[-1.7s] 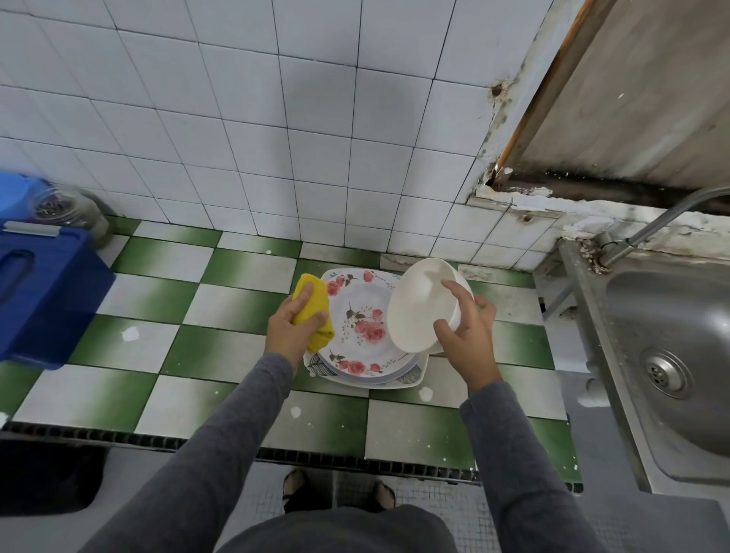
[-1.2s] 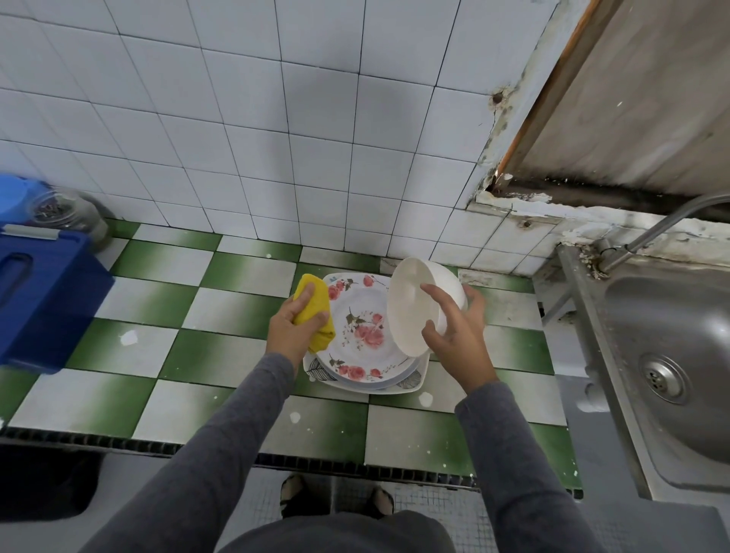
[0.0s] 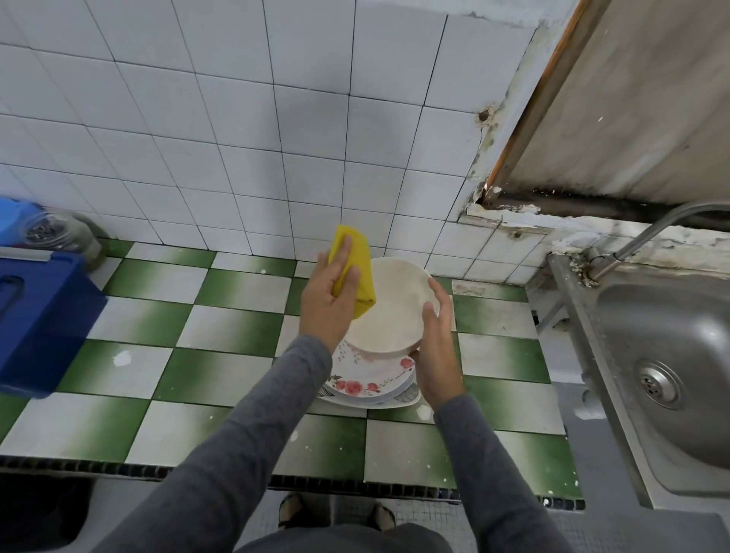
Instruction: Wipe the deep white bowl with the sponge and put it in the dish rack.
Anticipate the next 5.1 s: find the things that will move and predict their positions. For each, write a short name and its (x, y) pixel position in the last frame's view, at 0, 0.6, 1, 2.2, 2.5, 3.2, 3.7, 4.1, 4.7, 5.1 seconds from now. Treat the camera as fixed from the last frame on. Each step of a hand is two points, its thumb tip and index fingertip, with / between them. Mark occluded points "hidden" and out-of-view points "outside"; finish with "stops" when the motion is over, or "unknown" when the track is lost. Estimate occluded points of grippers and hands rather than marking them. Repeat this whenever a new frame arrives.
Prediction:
deep white bowl: (391, 306) (389, 296) (365, 289) (344, 284) (369, 271) (364, 247) (359, 252) (361, 252) (380, 238) (376, 239)
yellow sponge cloth: (352, 270) (367, 281) (367, 271) (358, 242) (348, 256) (389, 254) (360, 234) (362, 228) (404, 267) (408, 276)
left hand: (354, 267)/(344, 234) (395, 313)/(372, 270) (406, 293)/(379, 255) (391, 277)/(378, 231) (369, 273)/(367, 231) (426, 258)/(416, 227) (397, 239)/(365, 199) (383, 246)/(378, 200) (411, 267)/(424, 239) (423, 287)/(428, 223)
right hand: (430, 299)/(427, 276) (430, 280)/(419, 262) (423, 273)/(409, 253) (401, 259)/(388, 236) (423, 239)/(405, 224) (425, 214)/(400, 197) (415, 225)/(397, 206) (424, 225)/(406, 206) (446, 199)/(418, 185) (442, 200)/(419, 196)

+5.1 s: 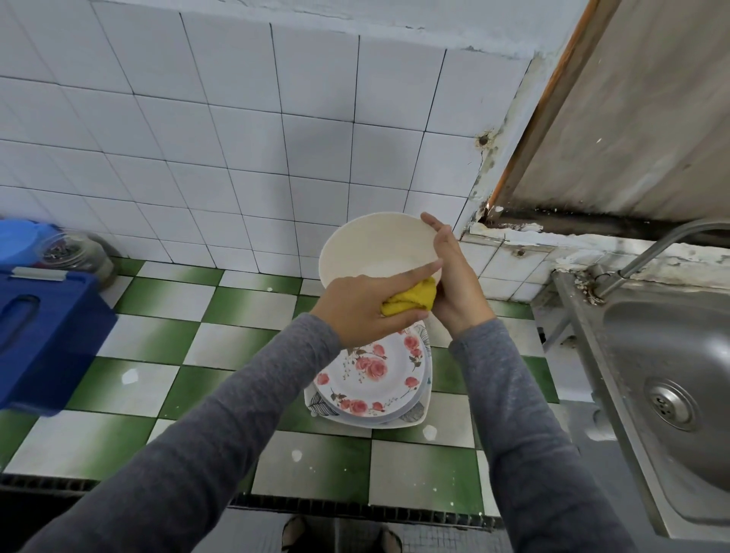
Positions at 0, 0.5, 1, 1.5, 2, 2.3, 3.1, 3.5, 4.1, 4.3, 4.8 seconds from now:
deep white bowl: (380, 260) (391, 287) (383, 299) (397, 281) (393, 278) (394, 273) (397, 232) (387, 268) (403, 258) (402, 253) (397, 278)
yellow sponge cloth: (411, 296) (352, 254) (331, 248) (357, 241) (382, 224) (371, 231) (337, 228) (380, 226) (351, 247) (352, 243) (360, 240)
left hand: (426, 307)/(430, 245) (371, 253)/(379, 225) (337, 246)/(327, 224) (368, 267)/(341, 209) (383, 225)/(392, 196) (372, 230)/(378, 200) (346, 242)/(336, 202) (379, 232)/(388, 197) (343, 240)/(345, 208) (357, 254)/(349, 217) (358, 220)/(375, 200)
right hand: (444, 222)/(421, 218) (440, 246)/(422, 235) (443, 277)/(432, 262) (431, 261)/(421, 233) (421, 252)/(411, 223) (420, 245)/(406, 220) (432, 236)/(443, 212) (411, 235)/(413, 199) (460, 239)/(452, 215) (444, 245)/(445, 219) (441, 239)/(426, 217)

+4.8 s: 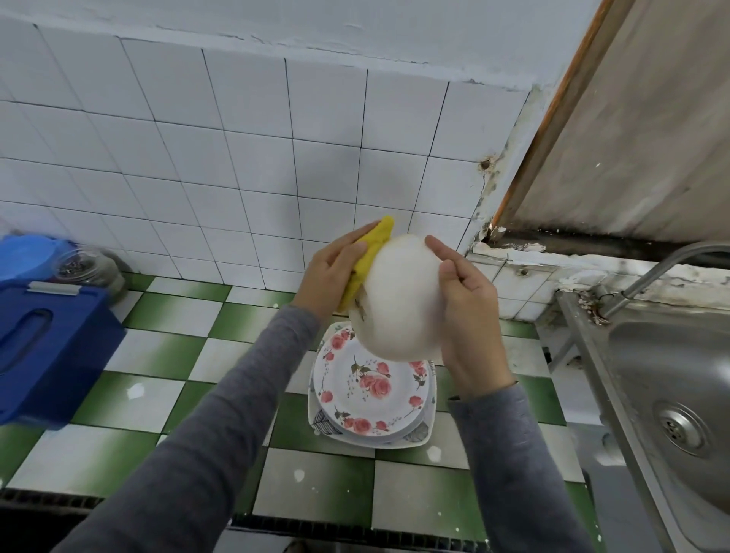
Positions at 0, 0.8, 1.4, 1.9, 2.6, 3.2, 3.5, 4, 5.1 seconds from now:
deep white bowl: (401, 298) (410, 266) (404, 305) (409, 301) (358, 320) (501, 370) outside outside outside
yellow sponge cloth: (366, 260) (359, 259) (363, 269) (344, 287) (310, 297) (420, 337) (610, 445) outside outside
left hand: (364, 241)/(381, 222) (363, 270)/(359, 230) (361, 258)/(373, 233) (342, 261)/(351, 239) (310, 260)/(326, 248) (432, 326)/(438, 303) (628, 451)/(627, 399) outside outside
right hand: (444, 260)/(430, 239) (444, 266)/(456, 247) (454, 278)/(440, 256) (467, 290)/(461, 267) (339, 380)/(384, 284) (467, 414)/(558, 354) outside unknown

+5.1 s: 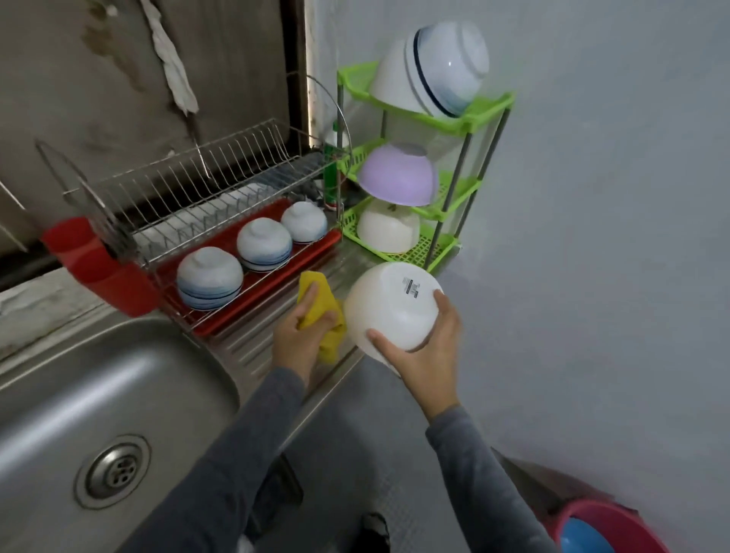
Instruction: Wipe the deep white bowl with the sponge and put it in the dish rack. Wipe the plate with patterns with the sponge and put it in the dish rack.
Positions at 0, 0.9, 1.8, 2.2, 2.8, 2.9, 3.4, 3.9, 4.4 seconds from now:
deep white bowl: (395, 311) (377, 242) (383, 226) (389, 227) (389, 227) (389, 227) hidden hidden hidden
yellow sponge cloth: (321, 312) (315, 260) (335, 246) (331, 255) (271, 375) (247, 411) outside hidden hidden
left hand: (334, 312)/(314, 283) (324, 259)/(308, 242) (344, 247)/(330, 229) (340, 253)/(321, 237) (280, 363)/(249, 352) (259, 398)/(216, 395) outside unknown
right hand: (370, 335)/(433, 291) (355, 264)/(401, 231) (370, 233)/(405, 227) (372, 243)/(398, 225) (303, 335)/(306, 331) (283, 363)/(286, 358) outside outside outside

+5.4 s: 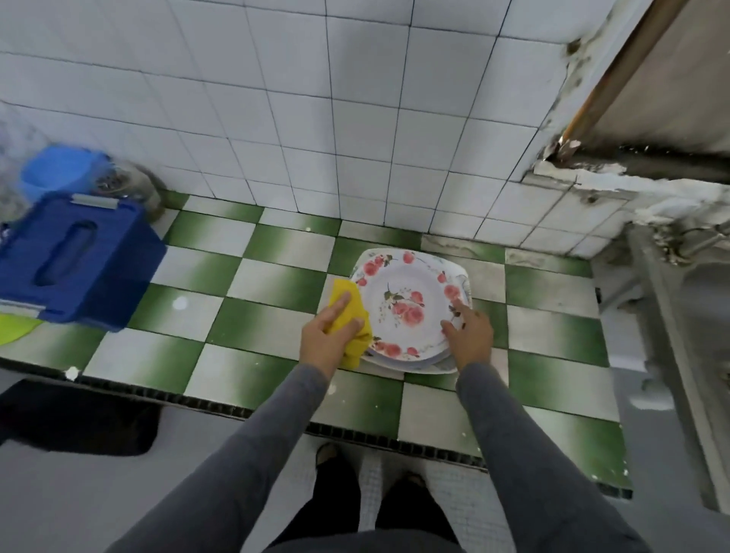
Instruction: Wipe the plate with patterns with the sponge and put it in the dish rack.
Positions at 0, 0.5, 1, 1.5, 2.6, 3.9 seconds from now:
yellow sponge cloth: (349, 322) (350, 319) (351, 313) (343, 308) (349, 300) (388, 276)
white plate with red rose pattern: (405, 304) (408, 306) (411, 305) (421, 309) (451, 307) (446, 280)
left hand: (361, 322)/(346, 295) (362, 317)/(350, 291) (364, 312)/(352, 286) (354, 306)/(340, 283) (361, 298)/(347, 273) (390, 266)/(371, 232)
right hand: (445, 324)/(453, 305) (442, 321)/(457, 299) (451, 319)/(457, 304) (467, 322)/(467, 301) (489, 300)/(482, 275) (489, 264)/(482, 236)

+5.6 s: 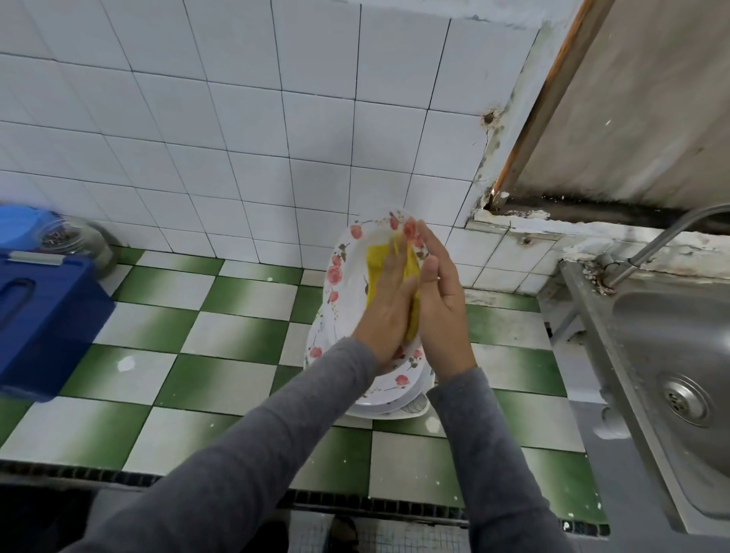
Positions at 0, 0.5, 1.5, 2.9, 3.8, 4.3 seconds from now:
yellow sponge cloth: (391, 285) (367, 281) (379, 243) (364, 262) (365, 259) (368, 269)
white plate with red rose pattern: (375, 294) (377, 289) (367, 279) (360, 291) (362, 291) (369, 291)
left hand: (427, 277)/(412, 243) (389, 270)/(376, 242) (400, 232)/(383, 200) (396, 260)/(381, 219) (396, 262)/(386, 218) (404, 279)/(389, 236)

